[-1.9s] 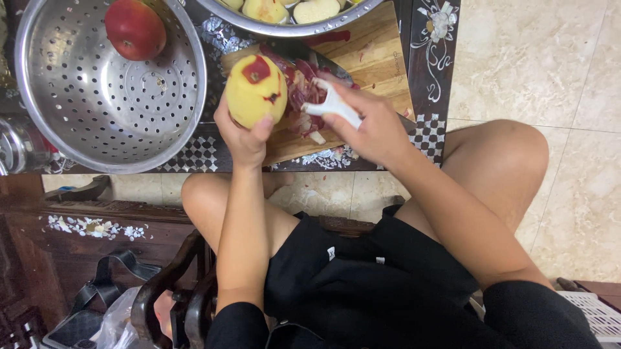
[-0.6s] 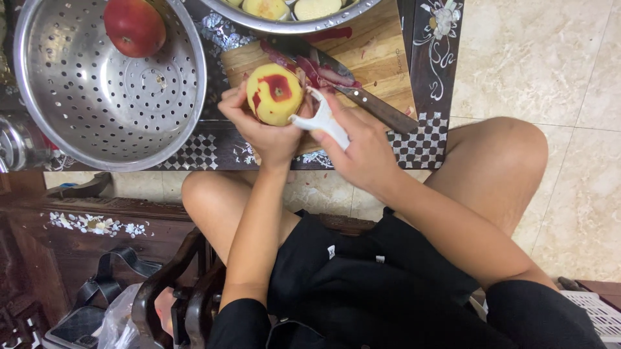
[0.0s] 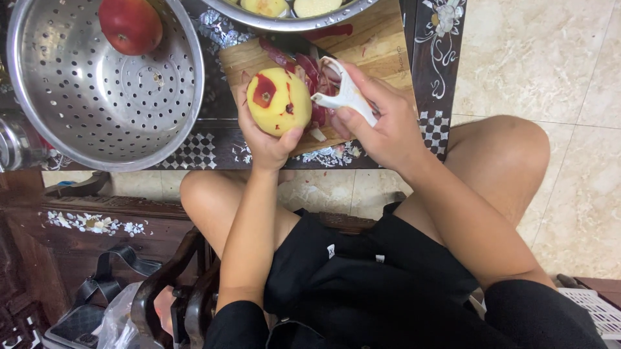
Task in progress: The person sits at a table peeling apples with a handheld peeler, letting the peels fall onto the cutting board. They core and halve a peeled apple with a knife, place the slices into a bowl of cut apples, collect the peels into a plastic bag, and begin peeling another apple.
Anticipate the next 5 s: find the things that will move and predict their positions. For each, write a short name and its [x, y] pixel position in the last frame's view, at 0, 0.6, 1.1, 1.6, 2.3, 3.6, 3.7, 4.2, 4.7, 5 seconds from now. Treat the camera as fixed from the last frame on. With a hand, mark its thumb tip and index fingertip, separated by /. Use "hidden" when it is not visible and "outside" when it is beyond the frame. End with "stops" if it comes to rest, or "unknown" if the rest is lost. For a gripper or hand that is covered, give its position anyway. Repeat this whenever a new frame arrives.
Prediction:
peeled yellow apple: [278, 102] [308, 121] [306, 119] [300, 108] [293, 106] [281, 101] [269, 103] [235, 115] [258, 116] [268, 111]
white handheld peeler: [344, 94] [352, 73] [348, 69] [314, 130] [318, 110] [334, 81] [322, 93] [307, 111] [317, 120] [327, 139]
left hand: [299, 130]/[264, 80] [313, 153]/[299, 90] [314, 150]/[301, 96] [319, 136]/[295, 93] [323, 128]/[286, 78] [308, 115]/[267, 75] [305, 120]/[257, 73] [219, 128]/[238, 76] [291, 120]/[245, 93] [282, 123]/[248, 76]
right hand: [340, 111]/[342, 65] [333, 90]/[334, 84] [342, 81]/[342, 71] [324, 124]/[321, 102] [337, 149]/[353, 61] [347, 92]/[349, 69] [332, 104]/[341, 70] [337, 102]/[340, 76] [342, 104]/[343, 80] [345, 107]/[343, 86]

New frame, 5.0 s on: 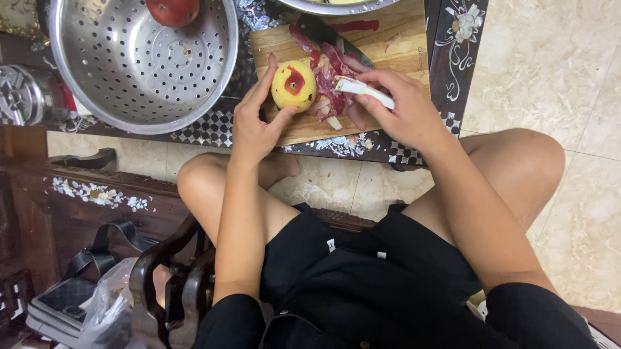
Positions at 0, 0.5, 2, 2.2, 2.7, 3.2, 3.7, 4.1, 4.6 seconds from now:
peeled yellow apple: [293, 86] [301, 93] [301, 93] [290, 96] [250, 99] [255, 102] [264, 96] [265, 99] [266, 111]
white handheld peeler: [363, 90] [392, 101] [427, 62] [404, 53] [380, 72] stops
bunch of red apple peels: [330, 87] [330, 87] [330, 87] [330, 87] [320, 98] [325, 84] [339, 79] [328, 78] [328, 101]
left hand: [298, 109]/[273, 61] [276, 115]/[261, 96] [339, 105]/[334, 81] [319, 118]/[276, 53] [287, 105]/[236, 69] [298, 107]/[248, 70] [303, 105]/[255, 67] [303, 105]/[255, 67] [304, 109]/[256, 73]
right hand: [361, 99]/[361, 80] [374, 93]/[372, 70] [401, 60]/[415, 32] [391, 54]/[404, 26] [310, 77]/[293, 37] [352, 60]/[333, 43] [394, 24]/[387, 6] [326, 89]/[337, 39] [337, 102]/[320, 72]

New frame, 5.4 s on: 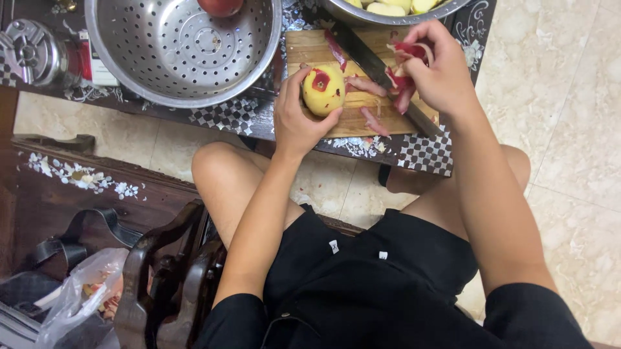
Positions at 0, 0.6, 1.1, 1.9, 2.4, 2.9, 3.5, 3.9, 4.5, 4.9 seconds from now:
peeled yellow apple: [323, 90] [323, 110] stops
clear plastic bag of scraps: [85, 296] [85, 296] [79, 331] [235, 240] [352, 171] [331, 214] [333, 199] [308, 198] [321, 211] [336, 210]
bunch of red apple peels: [406, 73] [339, 98] [220, 247] [266, 316] [377, 188] [330, 226] [357, 221] [348, 212] [339, 200] [357, 197]
pink apple peel strip: [374, 121] [374, 121] [374, 121] [374, 121] [374, 121] [374, 121] [374, 121] [374, 121] [370, 142] [372, 130]
pink apple peel strip: [367, 85] [367, 85] [367, 85] [367, 85] [367, 85] [367, 85] [367, 85] [367, 85] [367, 85] [363, 104]
left hand: [338, 108]/[309, 69] [314, 145]/[284, 105] outside outside [355, 291]/[366, 303] [304, 247]/[334, 243] [287, 245]/[321, 243] [240, 231]/[278, 231] [302, 235]/[324, 248] [295, 225]/[318, 237]
right hand: [408, 65]/[407, 43] [358, 90]/[353, 65] [242, 205]/[226, 189] [286, 237]/[290, 224] [370, 172]/[385, 163] [333, 255]/[330, 243] [369, 251]/[374, 256] [361, 229]/[356, 221] [359, 162]/[365, 138] [366, 134]/[375, 103]

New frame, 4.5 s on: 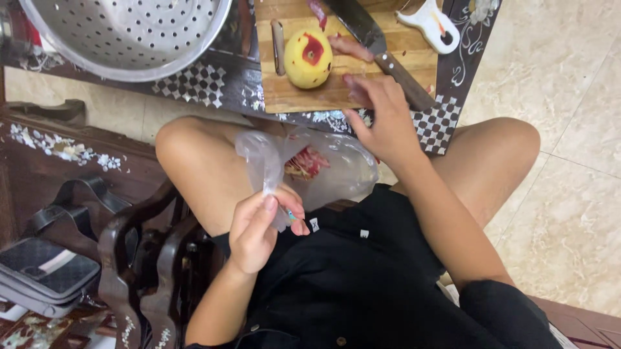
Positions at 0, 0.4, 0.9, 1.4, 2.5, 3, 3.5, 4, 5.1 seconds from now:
clear plastic bag of scraps: [309, 170] [325, 167] [289, 157] [302, 156] [308, 141] [308, 147] [297, 159] [314, 159] [297, 147]
bunch of red apple peels: [308, 162] [330, 163] [297, 147] [304, 153] [310, 139] [310, 140] [311, 146] [312, 154] hidden
pink apple peel strip: [355, 89] [359, 70] [355, 80] hidden hidden hidden hidden hidden hidden
pink apple peel strip: [351, 47] [349, 37] [345, 71] hidden hidden hidden hidden hidden hidden
dark red apple peel strip: [318, 13] [318, 13] [318, 13] [318, 13] outside [368, 33] [310, 152] hidden hidden
left hand: [269, 201]/[297, 214] [262, 190]/[291, 202] [219, 182]/[249, 190] [238, 173]/[268, 178] [251, 158]/[280, 168] [253, 158]/[281, 168] [264, 163]/[298, 174] [263, 163]/[294, 180] [282, 160]/[310, 170]
right hand: [347, 115]/[353, 85] [356, 79]/[366, 38] [365, 81]/[373, 73] [324, 168]/[321, 159] [339, 21]/[317, 4] [363, 52]/[358, 25] [337, 174]/[318, 161] [350, 83]/[346, 72] [330, 158]/[334, 149]

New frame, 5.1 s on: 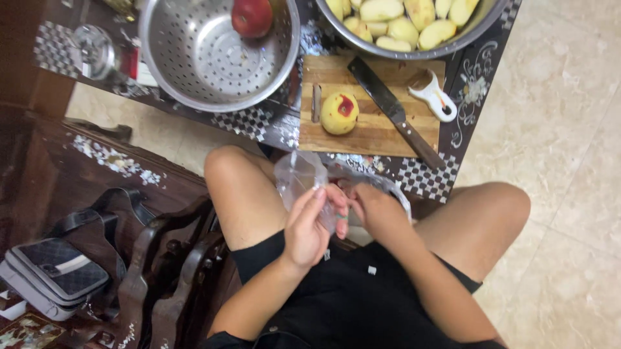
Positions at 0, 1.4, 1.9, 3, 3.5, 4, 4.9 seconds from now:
peeled yellow apple: [339, 113] [339, 113] [339, 113] [322, 108] [317, 114] [315, 116] [345, 107]
wooden-handled knife: [396, 113] [396, 113] [396, 113] [372, 114] [382, 118] [372, 122] [365, 121]
clear plastic bag of scraps: [325, 189] [34, 271] [32, 248] [62, 227] stops
bunch of red apple peels: hidden [161, 182] [125, 225] [114, 214] stops
left hand: [316, 193]/[338, 205] outside [51, 266]/[49, 261] [332, 134]/[314, 83] [331, 135]/[307, 94] [329, 139]/[305, 95] [352, 130]/[336, 85]
right hand: [351, 204]/[355, 197] [196, 251]/[155, 243] [342, 191]/[333, 174] [391, 143]/[393, 131] [398, 156]/[390, 148] [390, 157]/[382, 146] [377, 161]/[381, 145]

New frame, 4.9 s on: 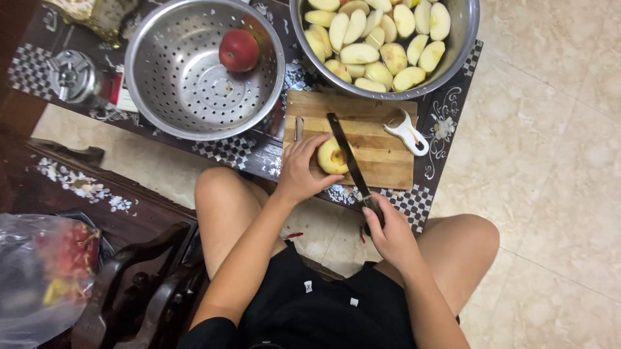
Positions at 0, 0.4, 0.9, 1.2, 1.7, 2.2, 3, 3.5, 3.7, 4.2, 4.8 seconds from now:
peeled yellow apple: [335, 156] [341, 153] [344, 152] [344, 152] [354, 152] stops
wooden-handled knife: [354, 170] [349, 163] [350, 163] [350, 157] [359, 174] [357, 176] [359, 179] [360, 169] [362, 164] [360, 165] [360, 159]
left hand: [341, 179]/[327, 136] [344, 178]/[328, 138] [346, 177]/[332, 136] [348, 177]/[334, 135] [380, 149]/[377, 137] [398, 155]/[391, 127] [387, 149]/[384, 133] [384, 119]/[381, 121] [389, 113]/[380, 117] [384, 112]/[373, 116] [389, 113]/[373, 116]
right hand: [366, 211]/[369, 195] [361, 203]/[367, 187] [357, 201]/[364, 185] [358, 202]/[366, 186] [357, 201]/[366, 189] [356, 198]/[365, 188] [356, 194]/[367, 187] [369, 195]/[378, 185] [370, 192]/[380, 183] [371, 190]/[381, 178] [366, 180]/[376, 171]

